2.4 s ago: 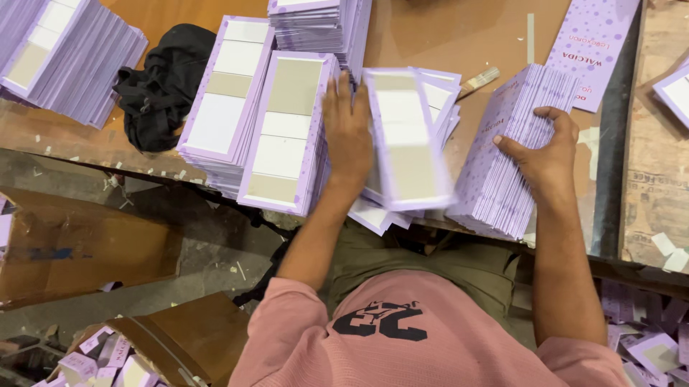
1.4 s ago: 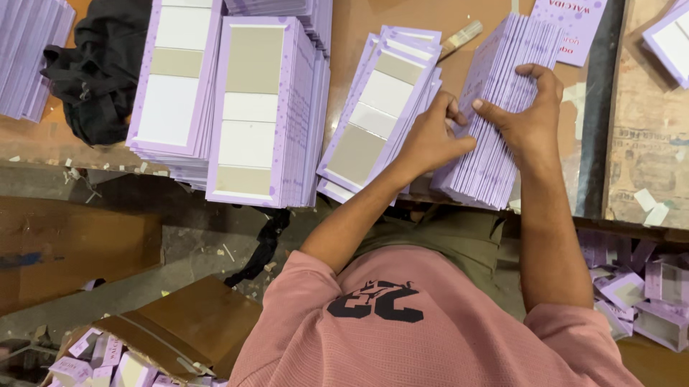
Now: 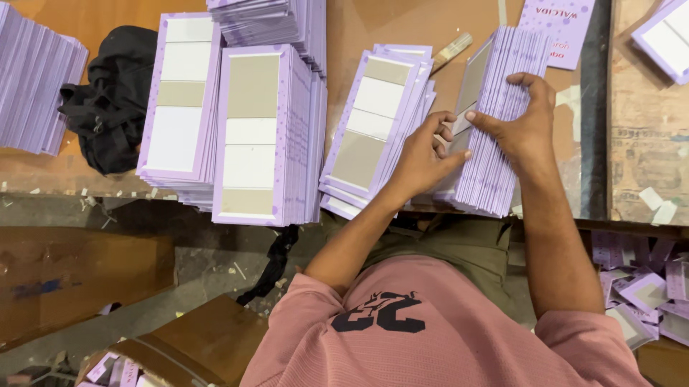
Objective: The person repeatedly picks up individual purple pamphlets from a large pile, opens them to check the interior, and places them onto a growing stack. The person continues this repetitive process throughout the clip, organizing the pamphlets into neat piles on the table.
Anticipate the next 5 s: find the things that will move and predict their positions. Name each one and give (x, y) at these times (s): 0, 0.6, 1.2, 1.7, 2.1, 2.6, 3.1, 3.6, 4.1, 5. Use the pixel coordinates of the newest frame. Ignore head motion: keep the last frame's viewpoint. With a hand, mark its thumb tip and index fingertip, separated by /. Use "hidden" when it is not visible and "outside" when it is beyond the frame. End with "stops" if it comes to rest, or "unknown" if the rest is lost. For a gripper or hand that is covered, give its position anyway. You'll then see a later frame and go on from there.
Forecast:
thick bundle of purple pamphlets: (498, 120) (494, 123) (496, 122) (497, 119) (495, 121) (498, 123) (492, 123) (489, 123) (492, 127) (487, 128)
purple pamphlet, grey panels with white band: (468, 108) (448, 112) (394, 115) (377, 111) (403, 111) (373, 121) (368, 123) (368, 123) (368, 123) hidden
purple pamphlet, grey panels with white end: hidden hidden hidden hidden hidden hidden (468, 113) (466, 113) (429, 120) (366, 128)
left hand: (466, 158)/(452, 120) (441, 142)/(436, 124) (331, 114)/(322, 94) (428, 174)/(422, 131) (385, 173)/(401, 146) (365, 198)/(369, 164) (467, 143)/(456, 125) (467, 137)/(455, 119) (427, 127)/(417, 108) (467, 137)/(455, 117)
right hand: (470, 117)/(512, 81) (470, 120)/(511, 86) (473, 117)/(513, 83) (475, 115)/(515, 82) (475, 119)/(515, 83) (481, 118)/(516, 87) (485, 108)/(507, 82) (481, 109)/(503, 85) (485, 110)/(508, 85) (476, 110)/(502, 85)

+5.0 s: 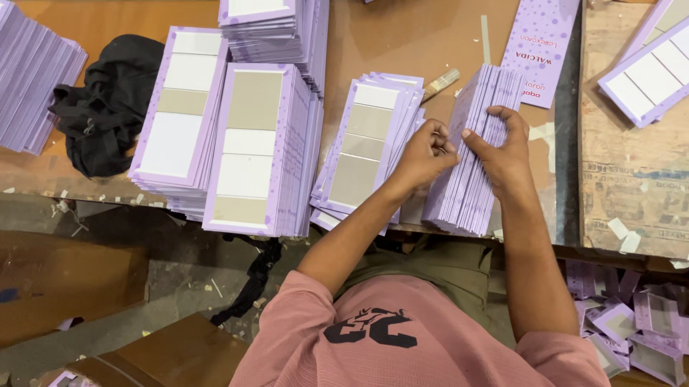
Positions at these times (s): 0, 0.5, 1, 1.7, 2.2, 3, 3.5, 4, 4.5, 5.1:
purple pamphlet with white panels: (452, 140) (451, 139) (454, 131) (401, 119) (364, 139) (364, 139) hidden hidden hidden hidden
purple pamphlet with white panels: hidden hidden hidden (454, 141) (457, 141) (454, 121) (354, 139) stops
left hand: (458, 157)/(447, 138) (453, 148)/(438, 131) (461, 144)/(438, 127) (380, 129)/(376, 109) (438, 143)/(433, 121) (443, 157)/(444, 133) (399, 157)/(395, 147) (466, 152)/(461, 149) (457, 147)/(451, 140) (473, 134)/(465, 126)

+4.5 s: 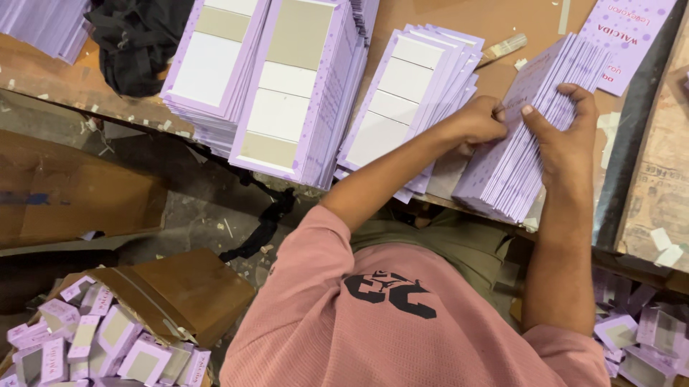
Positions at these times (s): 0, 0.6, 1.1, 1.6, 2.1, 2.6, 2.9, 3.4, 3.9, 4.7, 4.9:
left hand: (506, 132)/(501, 123) (529, 119)/(521, 109) (534, 130)/(520, 105) (528, 116)/(517, 105) (522, 122)/(513, 105) (530, 113)/(509, 100) (528, 112)/(506, 103) (530, 112)/(508, 107) (530, 121)/(512, 73) (467, 181)/(466, 163) (471, 170)/(468, 160)

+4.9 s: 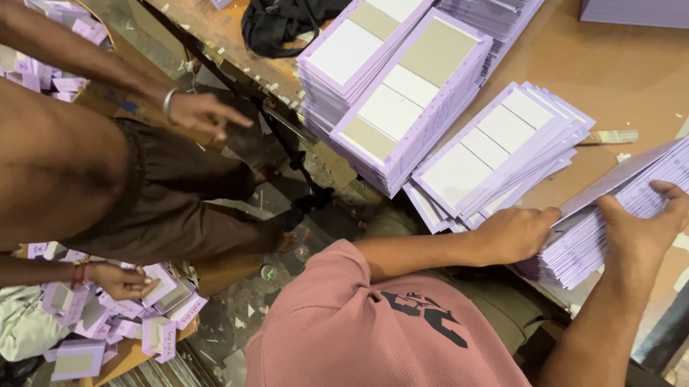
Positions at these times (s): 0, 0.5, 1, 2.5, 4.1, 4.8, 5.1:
thick bundle of purple pamphlets: (608, 215) (615, 218) (629, 223) (629, 231) (636, 232) (636, 239) (630, 239)
purple pamphlet, white panels with grey band: (605, 188) (608, 186) (604, 198) (548, 133) (501, 155) stops
purple pamphlet with white panels: hidden hidden (560, 244) (582, 217) (592, 219) (587, 221) (585, 222)
left hand: (547, 232)/(547, 221) (548, 226)/(555, 212) (526, 246)/(548, 219) (461, 170)/(490, 155) unknown
right hand: (606, 206)/(654, 191) (611, 204)/(662, 189) (627, 198)/(675, 195) (610, 207)/(674, 202) (622, 210)/(684, 206) stops

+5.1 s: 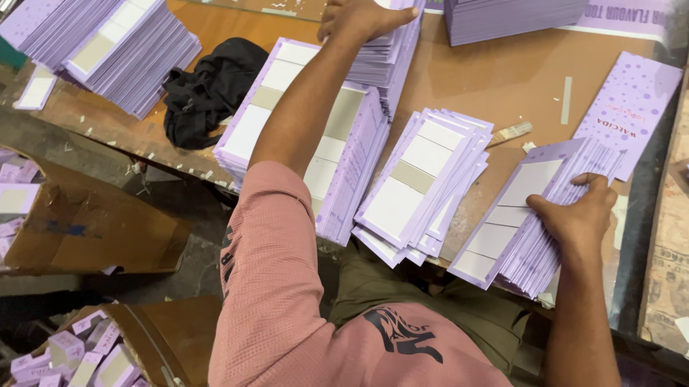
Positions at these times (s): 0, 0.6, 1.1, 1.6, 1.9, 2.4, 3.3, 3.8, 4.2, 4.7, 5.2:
thick bundle of purple pamphlets: (549, 220) (553, 216) (559, 216) (559, 215) (558, 214) (560, 227) (546, 201) (537, 203) (552, 193) (550, 181) (553, 185)
purple pamphlet with white panels: (508, 215) (501, 220) (505, 220) (508, 218) (512, 211) (513, 221) (501, 209) (487, 219) (527, 195) (532, 175) (522, 173)
stack of purple pamphlets with grey band: (266, 101) (266, 101) (285, 103) (277, 90) (287, 95) (278, 98) stops
left hand: (414, 17)/(356, 0) (351, 134)/(324, 103) (305, 150)/(269, 91) (296, 138)/(248, 76) (303, 144)/(261, 92) (247, 100)/(202, 84) (338, 214)/(333, 173) (492, 276)/(487, 238) (535, 281)/(529, 227) (495, 258)/(507, 214) (480, 255)/(498, 223)
right hand: (532, 201)/(581, 183) (533, 198)/(581, 181) (545, 199)/(590, 179) (545, 193)/(592, 175) (552, 185)/(599, 164) (546, 194)/(592, 174) (530, 185)/(573, 166) (531, 185)/(571, 164) (534, 179)/(574, 159) (534, 182)/(555, 161) (542, 185)/(555, 164)

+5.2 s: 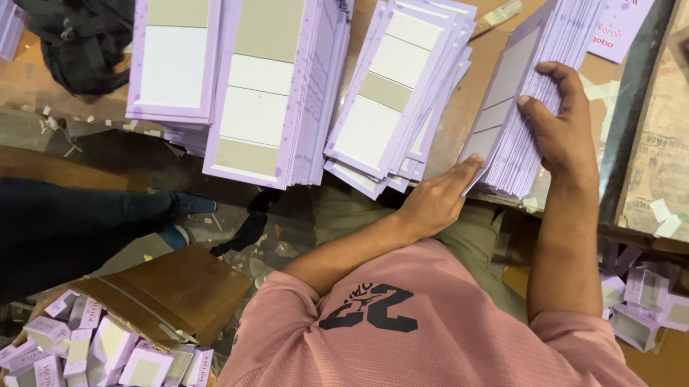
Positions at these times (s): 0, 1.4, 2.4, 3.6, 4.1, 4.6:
purple pamphlet with white panels: (501, 97) hidden (408, 92) stops
purple pamphlet with white panels: hidden (505, 99) (506, 96) (495, 67) (461, 32) (413, 76)
right hand: (522, 101)/(538, 72) (525, 104)/(542, 76) (523, 105)/(552, 71) (524, 107)/(552, 76) stops

